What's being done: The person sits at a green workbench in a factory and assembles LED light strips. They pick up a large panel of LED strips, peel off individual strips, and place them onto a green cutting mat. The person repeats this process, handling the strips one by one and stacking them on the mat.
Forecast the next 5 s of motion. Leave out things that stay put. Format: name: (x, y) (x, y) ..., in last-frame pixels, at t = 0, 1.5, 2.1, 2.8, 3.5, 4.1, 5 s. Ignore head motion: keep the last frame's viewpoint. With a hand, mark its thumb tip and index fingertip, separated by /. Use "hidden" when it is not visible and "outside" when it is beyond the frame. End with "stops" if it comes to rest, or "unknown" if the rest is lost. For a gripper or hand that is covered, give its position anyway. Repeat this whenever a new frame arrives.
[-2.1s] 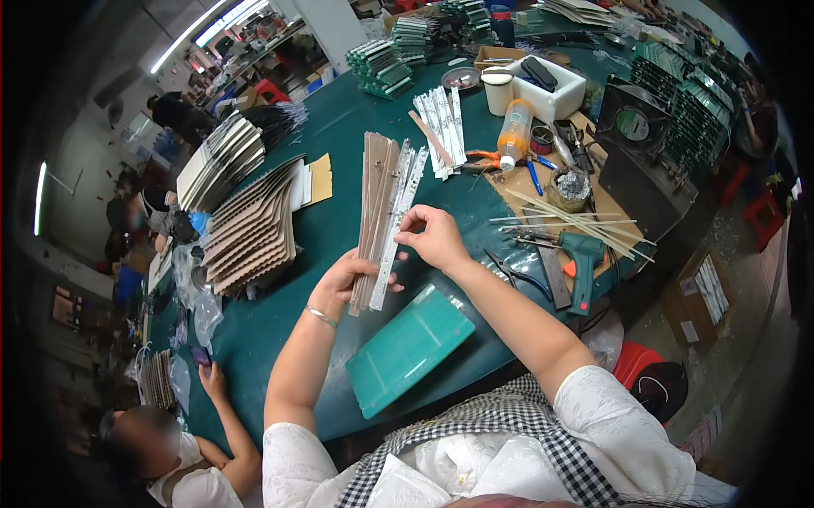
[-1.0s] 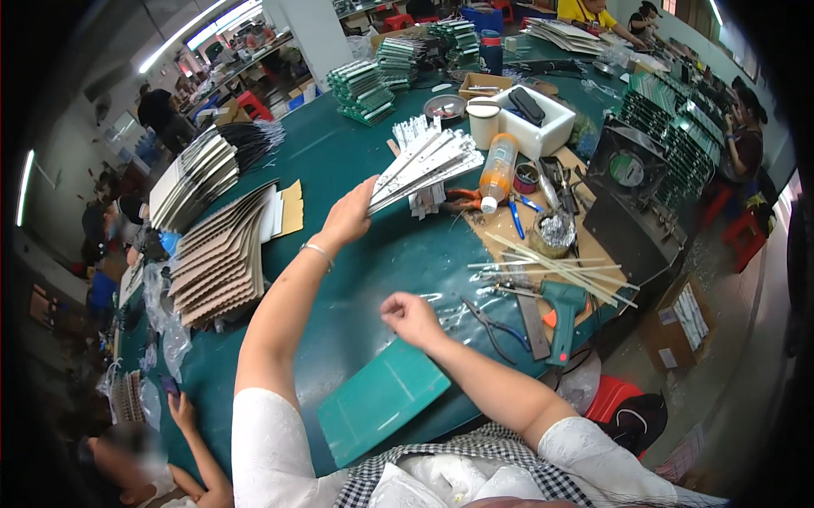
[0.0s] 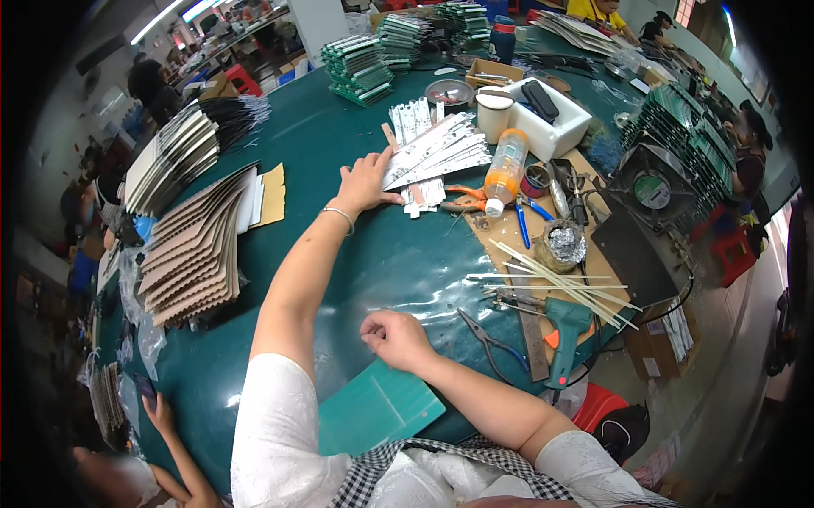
bundle of white LED strips: (435, 152) (405, 171) stops
LED strip panel with copper-pink back: hidden (194, 204) (197, 195) (205, 188) (194, 160) (289, 372) (264, 389)
LED strip panel with copper-pink back: hidden hidden hidden hidden (195, 166) (203, 408) (224, 410)
left hand: (400, 206)/(390, 149) (219, 196)/(206, 189) (204, 189)/(180, 184) (196, 178)/(184, 204) (184, 162)/(172, 176) (223, 450)/(205, 406) (222, 435)/(217, 418)
right hand: (369, 338)/(369, 333) (379, 331)/(379, 325) (376, 332)/(376, 326) (374, 334)/(375, 328) (373, 332)/(373, 327) (385, 292)/(367, 291) (295, 400)/(289, 360)

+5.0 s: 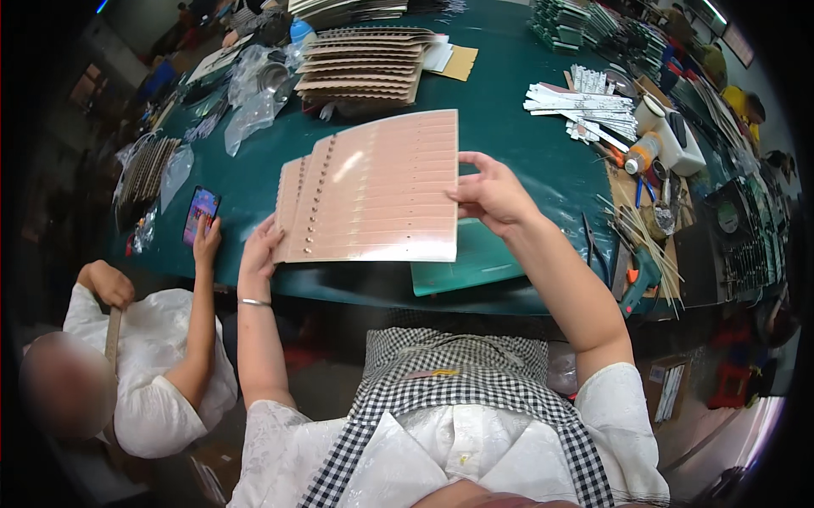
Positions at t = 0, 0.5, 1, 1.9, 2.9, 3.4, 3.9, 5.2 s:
LED strip panel with copper-pink back: (382, 190) (504, 146) (490, 158) (471, 194) (507, 320) (495, 293) (518, 358) (560, 153)
LED strip panel with copper-pink back: (293, 210) (373, 199) stops
left hand: (282, 227)/(284, 210) (356, 205)/(335, 136) (451, 202)/(415, 132) (423, 250)/(406, 212) (432, 299)/(419, 285) (433, 288)/(425, 281) (432, 313)/(431, 303) (482, 253)/(467, 209)
right hand: (451, 191)/(453, 163) (558, 197)/(582, 137) (480, 192)/(468, 147) (562, 245)/(566, 227) (568, 265)/(565, 255) (548, 268)/(560, 248) (557, 269)/(566, 260) (648, 264)/(635, 254)

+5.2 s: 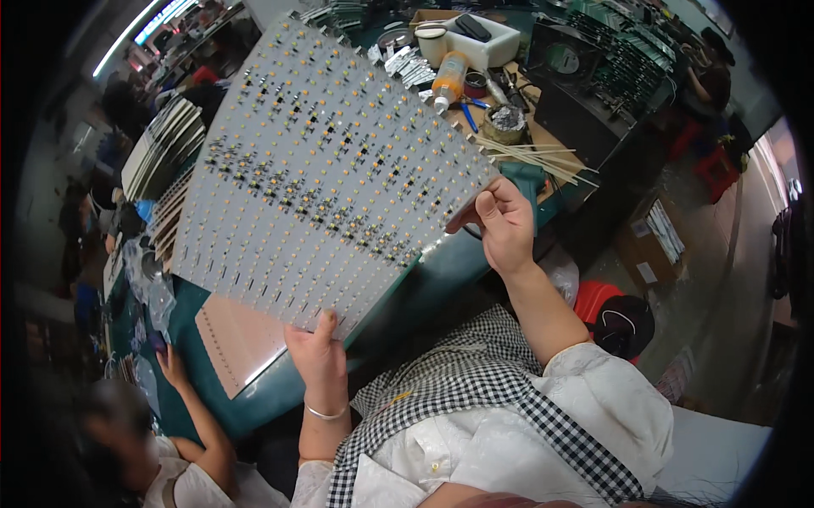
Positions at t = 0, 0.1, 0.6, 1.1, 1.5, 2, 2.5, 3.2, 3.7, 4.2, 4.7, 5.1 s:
LED strip panel with copper-pink back: (324, 184) (340, 188) (244, 223) (289, 249) (274, 262) (287, 257) (305, 251) (297, 244) (309, 256) (341, 271) (432, 345) (212, 249)
thin pale panel edge strip: (458, 225) (462, 224) (505, 143) hidden hidden hidden hidden hidden hidden hidden hidden hidden
bunch of thin pale edge strips: (534, 157) (534, 157) (534, 157) (499, 151) (500, 149) (482, 144) (505, 151) stops
left hand: (333, 312)/(305, 284) (337, 310)/(312, 281) (271, 315)/(247, 295) (293, 339)/(269, 319) (285, 346)/(262, 327) (293, 349)/(269, 330) (307, 331)/(289, 313) (308, 333)/(291, 317) (311, 334)/(296, 319) (327, 354)/(311, 349) (335, 358)/(325, 353) (265, 332)/(244, 326)
right hand: (480, 195)/(464, 196) (489, 189)/(473, 195) (568, 135)/(558, 137) (533, 157)/(525, 140) (533, 150)/(533, 142) (499, 149)/(504, 146) (409, 235)/(394, 218) (419, 229)/(415, 217) (423, 234)/(417, 223) (424, 235)/(419, 222) (420, 235)/(417, 227) (403, 205)/(398, 193)

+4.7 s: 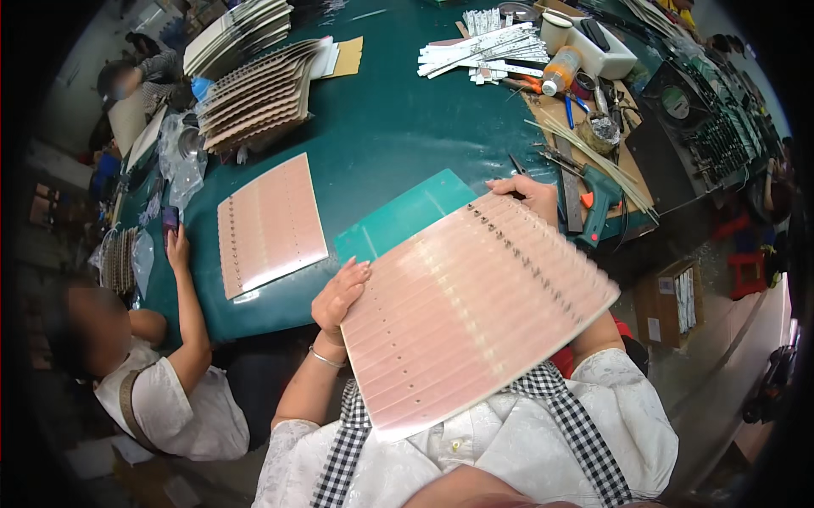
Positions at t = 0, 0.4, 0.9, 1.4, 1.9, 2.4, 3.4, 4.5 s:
LED strip panel with copper-pink back: (471, 311) (274, 135) (355, 176) (370, 172) (368, 178) (366, 180) (262, 142) (374, 183)
single white LED strip: hidden (407, 202) hidden hidden hidden hidden (412, 175) (412, 175)
left hand: (367, 290)/(358, 282) (300, 239)/(278, 227) (339, 275)/(318, 252) (343, 255)/(326, 228) (343, 259)/(332, 237) (347, 270)/(335, 252) (286, 249)/(263, 232) (348, 256)/(333, 233)
right hand: (496, 200)/(496, 191) (487, 165)/(485, 152) (474, 180)/(465, 154) (478, 187)/(472, 165) (481, 188)/(471, 165) (486, 198)/(479, 166) (484, 151)/(483, 145) (488, 187)/(492, 170)

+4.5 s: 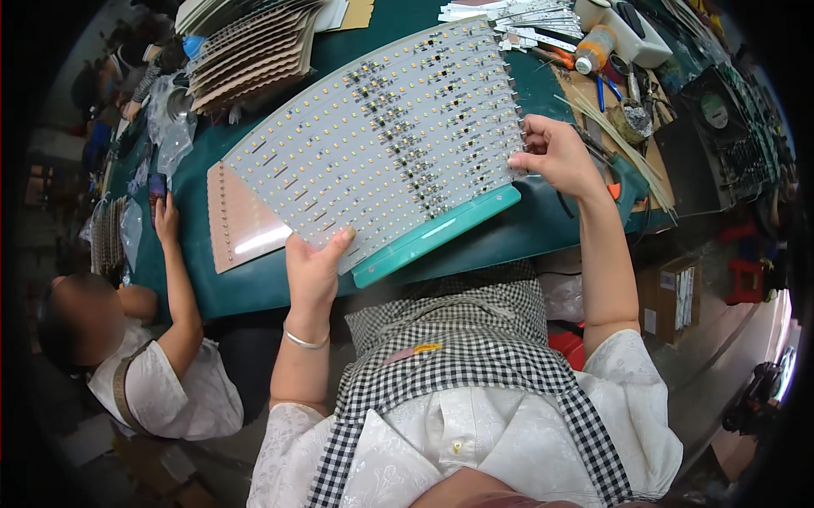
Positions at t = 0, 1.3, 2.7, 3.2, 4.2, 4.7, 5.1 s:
LED strip panel with copper-pink back: (385, 150) (456, 244) (384, 154) (388, 159) (477, 286) (245, 122) (331, 152)
left hand: (352, 232)/(335, 204) (375, 274)/(371, 260) (354, 249)/(336, 221) (350, 236)/(328, 205) (389, 296)/(391, 285) (262, 229)/(237, 210) (312, 241)/(294, 217)
right hand: (513, 165)/(519, 145) (520, 181)/(518, 167) (501, 164)/(499, 145) (510, 172)/(511, 153) (515, 187)/(518, 176) (509, 128)/(508, 120) (502, 117)/(495, 108)

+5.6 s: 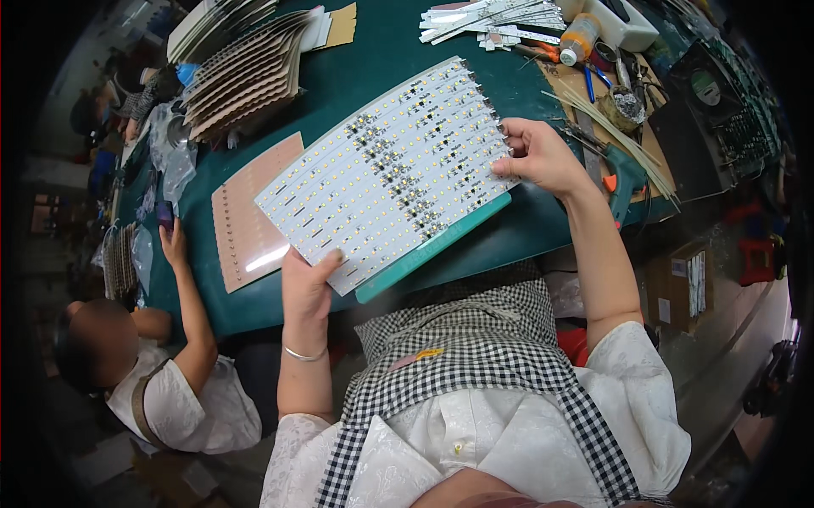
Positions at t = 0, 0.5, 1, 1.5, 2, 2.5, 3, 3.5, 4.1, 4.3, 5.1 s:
LED strip panel with copper-pink back: (392, 175) (404, 197) (426, 220) (445, 223) (471, 285) (476, 285) (376, 154) (345, 105) (256, 108) (273, 109) (333, 159)
single white LED strip: hidden hidden hidden hidden hidden hidden hidden (466, 129) (436, 125) (433, 117) (433, 117)
left hand: (341, 250)/(324, 218) (365, 272)/(350, 259) (372, 275)/(361, 264) (380, 280)/(371, 264) (383, 295)/(381, 290) (391, 296)/(390, 292) (361, 255)/(336, 224) (380, 235)/(352, 205) (312, 212)/(290, 200) (314, 222)/(291, 205) (331, 261)/(313, 241)
right hand: (493, 171)/(485, 143) (508, 179)/(501, 156) (509, 182)/(508, 159) (504, 183)/(505, 169) (511, 180)/(505, 171) (511, 179)/(508, 161) (505, 139)/(503, 122) (401, 218)/(398, 214) (420, 129)/(417, 141) (413, 131)/(410, 141) (482, 77)/(480, 75)

